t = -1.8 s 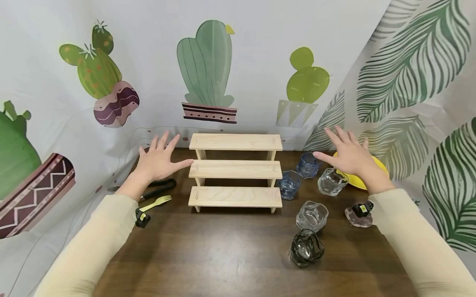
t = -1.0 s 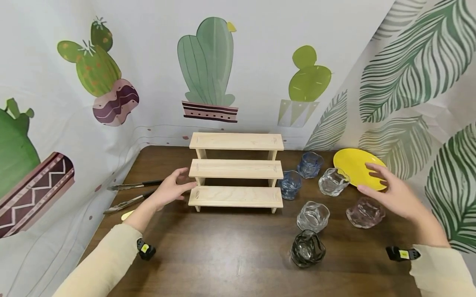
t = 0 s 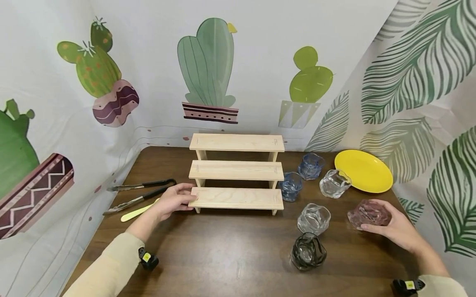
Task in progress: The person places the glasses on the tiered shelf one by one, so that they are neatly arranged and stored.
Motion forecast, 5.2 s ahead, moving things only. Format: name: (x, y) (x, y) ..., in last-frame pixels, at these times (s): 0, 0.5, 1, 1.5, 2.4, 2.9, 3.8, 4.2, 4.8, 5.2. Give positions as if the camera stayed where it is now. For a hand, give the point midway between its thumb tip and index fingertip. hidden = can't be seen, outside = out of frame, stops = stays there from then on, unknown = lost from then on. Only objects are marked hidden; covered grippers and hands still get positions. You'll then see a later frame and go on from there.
pink glass: (368, 214) (368, 215) (366, 213) (369, 208) (348, 171) (304, 142) (230, 133) (220, 132) stops
right hand: (368, 214) (368, 212) (368, 211) (369, 204) (347, 166) (303, 136) (226, 126) (216, 127) (215, 126) (219, 118)

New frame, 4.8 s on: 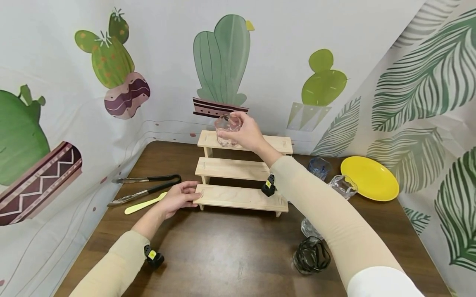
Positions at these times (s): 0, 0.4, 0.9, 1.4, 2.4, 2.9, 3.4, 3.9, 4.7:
clear glass: (344, 186) (344, 186) (344, 186) (344, 186) (341, 188) (341, 188) (341, 188) (341, 188) (353, 172)
right hand: (225, 124) (230, 116) (269, 108) (320, 131) (350, 182) (348, 184) (345, 186) (345, 186) (356, 169)

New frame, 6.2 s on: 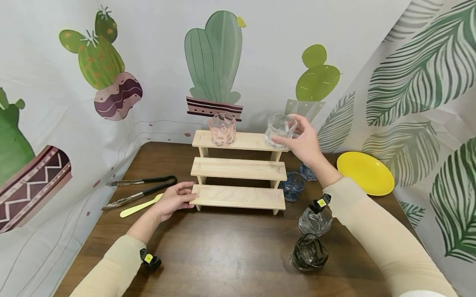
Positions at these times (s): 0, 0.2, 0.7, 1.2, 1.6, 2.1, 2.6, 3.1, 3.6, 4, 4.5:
clear glass: (280, 131) (273, 130) (267, 131) stops
blue glass: (306, 172) (306, 172) (306, 172) (306, 172) (306, 172) (306, 172) (306, 172) (306, 172) (318, 166) stops
right hand: (283, 126) (274, 125) (267, 126) (269, 125) (285, 116) (310, 120) (328, 139) (323, 157) (318, 164) (319, 164) (322, 164)

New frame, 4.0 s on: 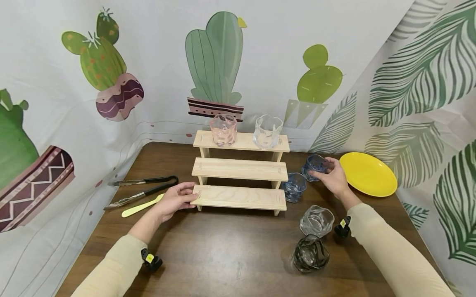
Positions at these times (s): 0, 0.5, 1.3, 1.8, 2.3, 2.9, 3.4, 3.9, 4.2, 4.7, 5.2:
blue glass: (315, 167) (318, 168) (323, 157) (297, 160) (262, 164) (231, 163) (224, 161) stops
right hand: (320, 165) (324, 165) (330, 152) (303, 155) (265, 160) (233, 159) (226, 157) (224, 158) (224, 157) (229, 156) (269, 158)

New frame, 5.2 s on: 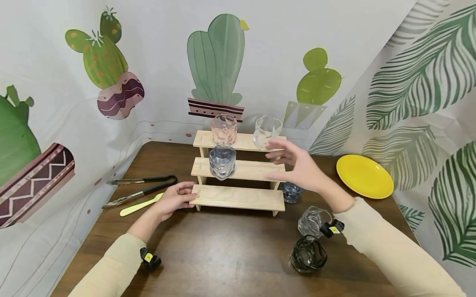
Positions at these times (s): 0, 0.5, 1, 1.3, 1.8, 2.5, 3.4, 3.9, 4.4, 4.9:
clear glass: (313, 222) (313, 222) (313, 222) (313, 222) (318, 223) (318, 222) (317, 204) (307, 187) (291, 172) (277, 165)
right hand: (269, 159) (312, 182) (322, 212) (320, 221) (316, 222) (316, 223) (315, 203) (304, 185) (289, 170) (275, 161)

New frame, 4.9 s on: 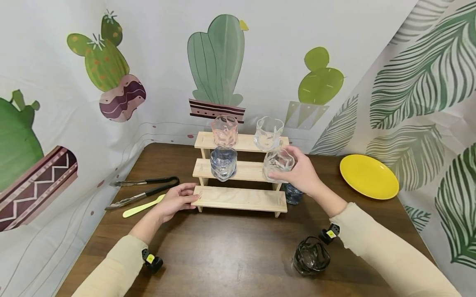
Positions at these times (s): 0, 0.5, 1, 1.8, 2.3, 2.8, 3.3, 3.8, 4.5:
right hand: (276, 161) (270, 161) (269, 160) (276, 162) (297, 168) (309, 197) (312, 238) (314, 257) (315, 259)

